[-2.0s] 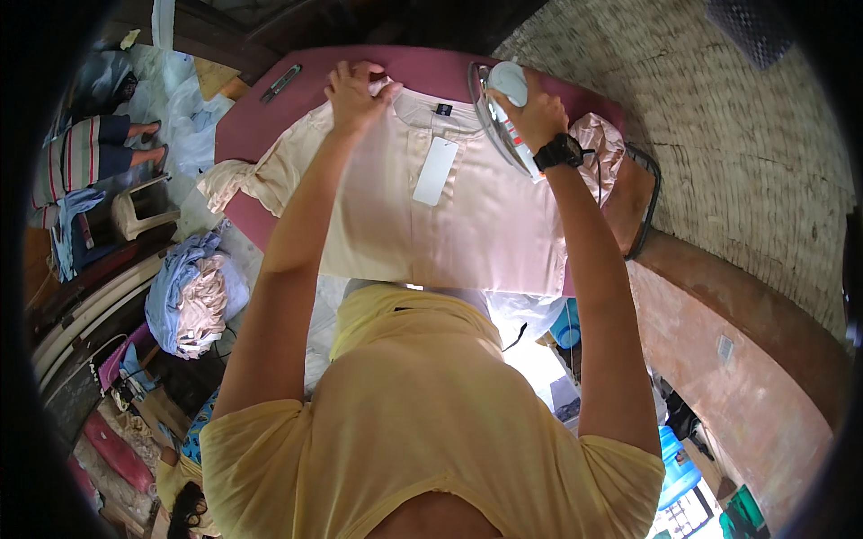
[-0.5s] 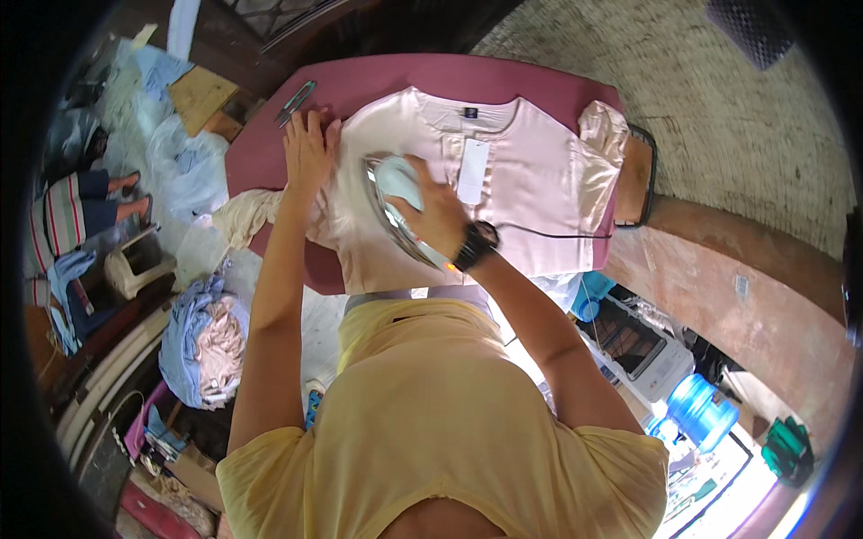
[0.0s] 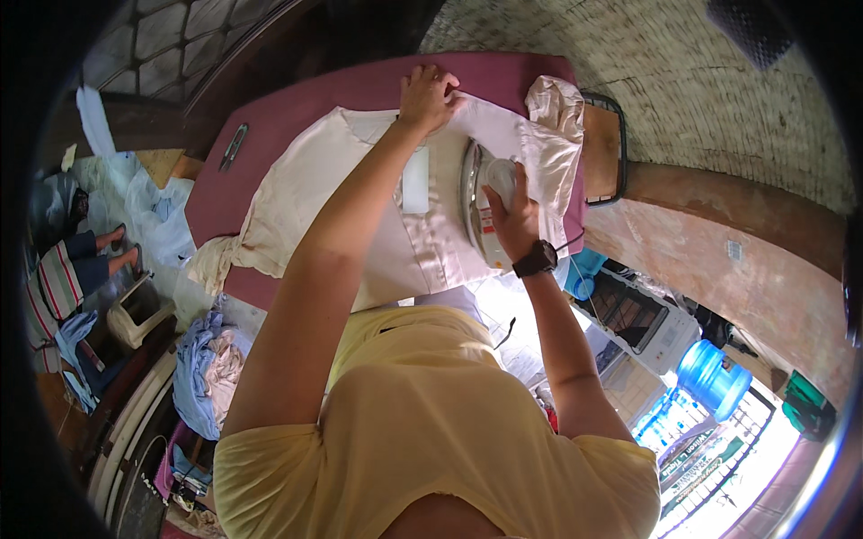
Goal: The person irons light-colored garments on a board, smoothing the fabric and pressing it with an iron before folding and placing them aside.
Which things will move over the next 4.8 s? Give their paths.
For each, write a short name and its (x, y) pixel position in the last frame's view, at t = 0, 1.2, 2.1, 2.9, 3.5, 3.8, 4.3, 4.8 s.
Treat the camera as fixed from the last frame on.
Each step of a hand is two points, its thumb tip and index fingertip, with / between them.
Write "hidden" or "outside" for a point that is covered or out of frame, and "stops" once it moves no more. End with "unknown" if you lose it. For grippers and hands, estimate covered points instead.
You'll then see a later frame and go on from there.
white clothes iron: (492, 202) (503, 188) (623, 176) stops
pale pink satin garment: (411, 209) (428, 195) (444, 194) (408, 215) (374, 208) (374, 207) (405, 205) (405, 205)
left hand: (458, 93)/(453, 84) (451, 97)/(443, 89) (361, 91)/(357, 80) (239, 211)/(232, 208) (270, 166)/(263, 150) (341, 123)/(339, 116) (447, 108)/(445, 102) (474, 128)/(476, 118)
right hand: (484, 194)/(520, 163) (490, 186)/(528, 161) (623, 146)/(642, 141) (496, 111)/(502, 93) (533, 91)/(551, 86) (545, 102)/(552, 101) (514, 136)/(524, 143) (536, 162)/(546, 160)

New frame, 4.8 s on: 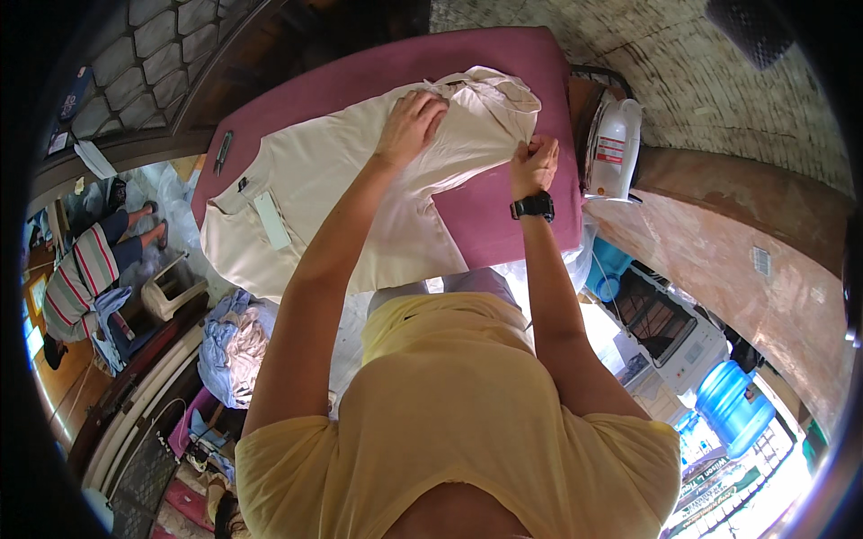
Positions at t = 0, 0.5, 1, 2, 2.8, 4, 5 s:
white clothes iron: (614, 150) (614, 150) (614, 150) (409, 140) (327, 122) (440, 138) (439, 178)
pale pink satin garment: (378, 195) (367, 195) (343, 194) (350, 201) (339, 206) stops
left hand: (440, 113)/(441, 102) (367, 93)/(362, 86) (442, 134)/(446, 116) (328, 122)/(314, 114) (302, 103)/(308, 100) (322, 123)/(313, 111) (324, 118)/(314, 115)
right hand: (521, 145)/(533, 142) (439, 124)/(443, 101) (439, 136)/(454, 102) (398, 139)/(436, 125) (316, 104)/(353, 92) (435, 138)/(457, 113) (443, 203)/(461, 174)

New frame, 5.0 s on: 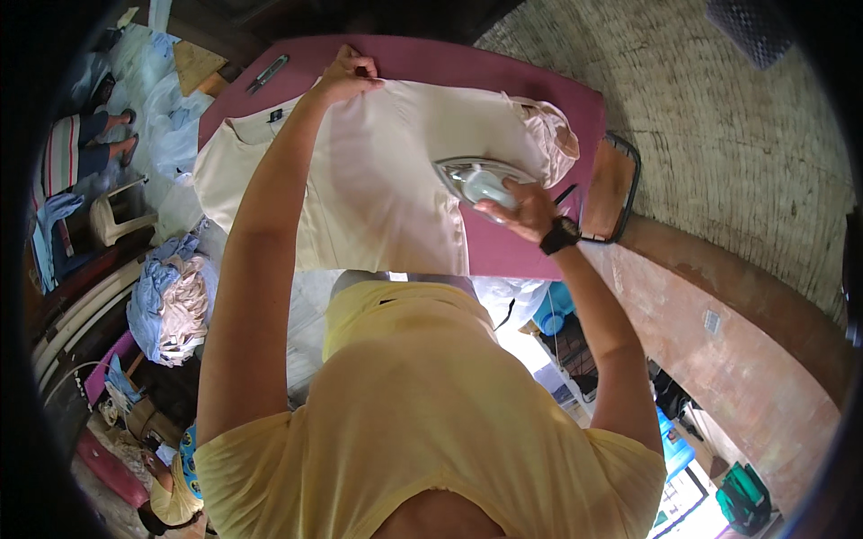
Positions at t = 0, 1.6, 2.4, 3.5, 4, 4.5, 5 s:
white clothes iron: (485, 186) (436, 120) (609, 201) (609, 209) stops
pale pink satin garment: (378, 175) (385, 173) (385, 195) (232, 471) (229, 406) (109, 423) (355, 189)
left hand: (379, 86)/(370, 78) (357, 59)/(362, 59) (340, 136)/(337, 142) (186, 513)/(162, 487) unknown
right hand: (482, 209)/(499, 189) (434, 131)/(456, 123) (624, 175)/(627, 194) (275, 361)/(260, 356) (449, 259)/(455, 220) outside (564, 108)/(545, 83)

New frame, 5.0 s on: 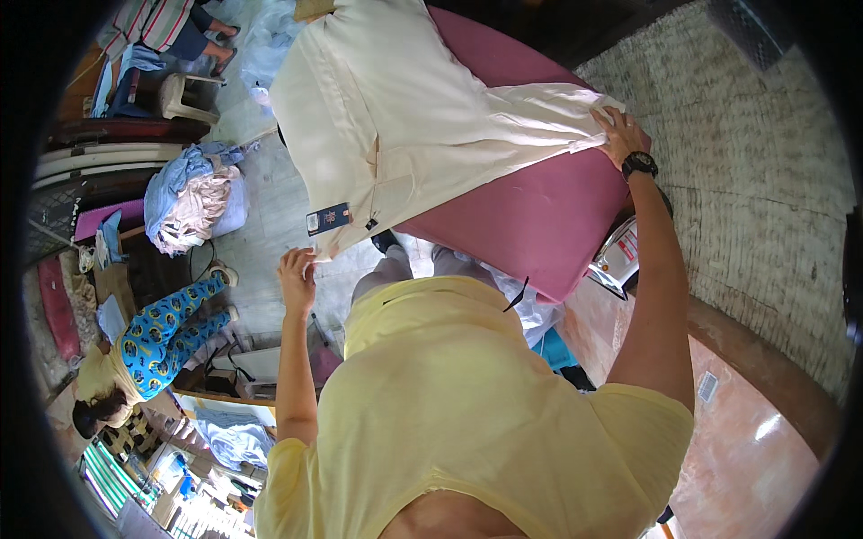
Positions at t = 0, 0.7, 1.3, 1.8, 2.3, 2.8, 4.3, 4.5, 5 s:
white clothes iron: (619, 259) (619, 259) (619, 259) (619, 259) (619, 259) (619, 259) (549, 112) (530, 135) (522, 135)
pale pink satin garment: (398, 128) (412, 117) (418, 118) (434, 121) (430, 123) (424, 122) (424, 122) (422, 128) (404, 124)
left hand: (312, 263)/(313, 251) (428, 221)/(453, 200) (535, 90)/(538, 83) (561, 79)/(561, 73) (516, 166)/(540, 162) (496, 192)/(530, 182) (557, 58)/(562, 52) (530, 89)/(539, 72) (502, 90)/(503, 83)
right hand: (611, 139)/(598, 110) (554, 155)/(562, 154) (511, 157)/(529, 135) (501, 150)/(523, 138) (525, 178)/(532, 189) (580, 218)/(599, 238) (560, 88)/(563, 112) (544, 106)/(550, 125) (533, 107)/(544, 121)

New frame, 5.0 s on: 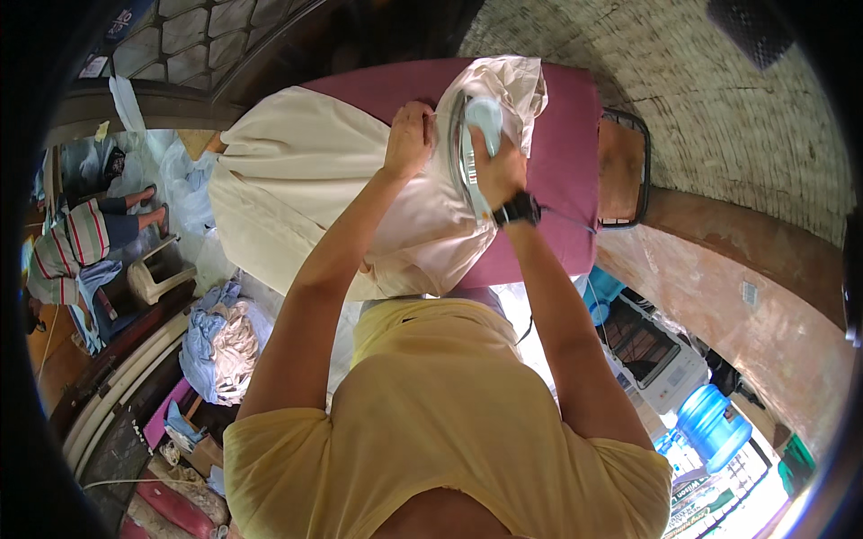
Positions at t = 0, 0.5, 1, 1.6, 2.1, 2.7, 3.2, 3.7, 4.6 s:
white clothes iron: (477, 152) (456, 175) (442, 155) (502, 237) (450, 171) (502, 218) (502, 143) (488, 114) (437, 175)
pale pink satin garment: (364, 189) (364, 189) (364, 189) (364, 189) (364, 189) (396, 190) (394, 198) (388, 196) (379, 189)
left hand: (431, 119)/(427, 112) (408, 132)/(404, 118) (443, 220)/(438, 206) (455, 258)/(455, 252) (377, 124)/(380, 122) (457, 61)/(449, 50) (496, 58)/(503, 41) (465, 49)/(467, 36) (391, 100)/(394, 103)
right hand: (474, 127)/(490, 128) (450, 159)/(472, 157) (426, 134)/(444, 123) (491, 237)/(506, 224) (433, 159)/(454, 154) (487, 213)/(498, 213) (498, 116)/(506, 131) (482, 84)/(495, 101) (432, 154)/(451, 156)

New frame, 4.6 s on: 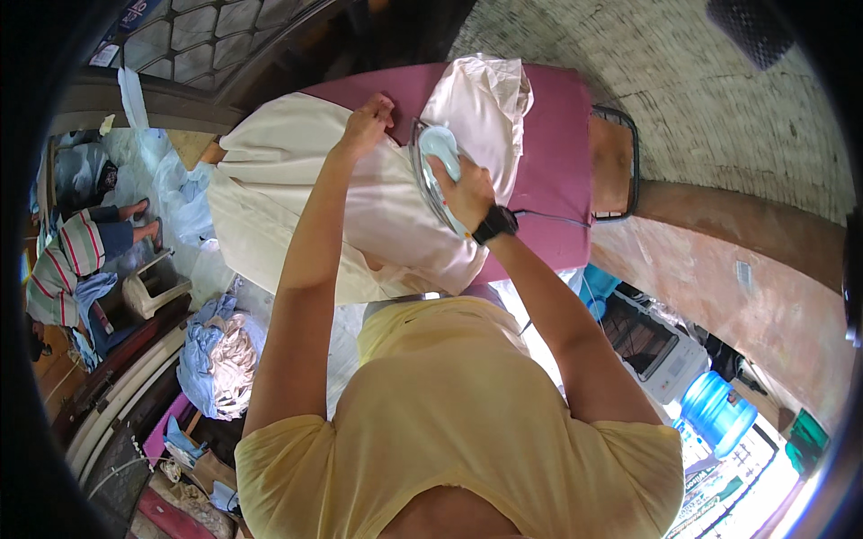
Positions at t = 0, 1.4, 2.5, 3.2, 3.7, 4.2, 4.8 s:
white clothes iron: (437, 172) (562, 243) (622, 187) stops
pale pink satin garment: (371, 195) (371, 195) (363, 179) (442, 173) (427, 169) (414, 175) (389, 206)
left hand: (387, 104)/(390, 107) (389, 129)/(381, 119) (355, 119)/(348, 113) (251, 89)/(268, 94) (298, 144)/(296, 148) (280, 147)/(289, 149) (204, 249)/(218, 236)
right hand: (430, 154)/(447, 156) (573, 224)/(575, 224) (443, 253)/(454, 250) (628, 40)/(632, 35) (491, 286)/(496, 279) (505, 250)/(503, 243) (515, 253)/(496, 242)

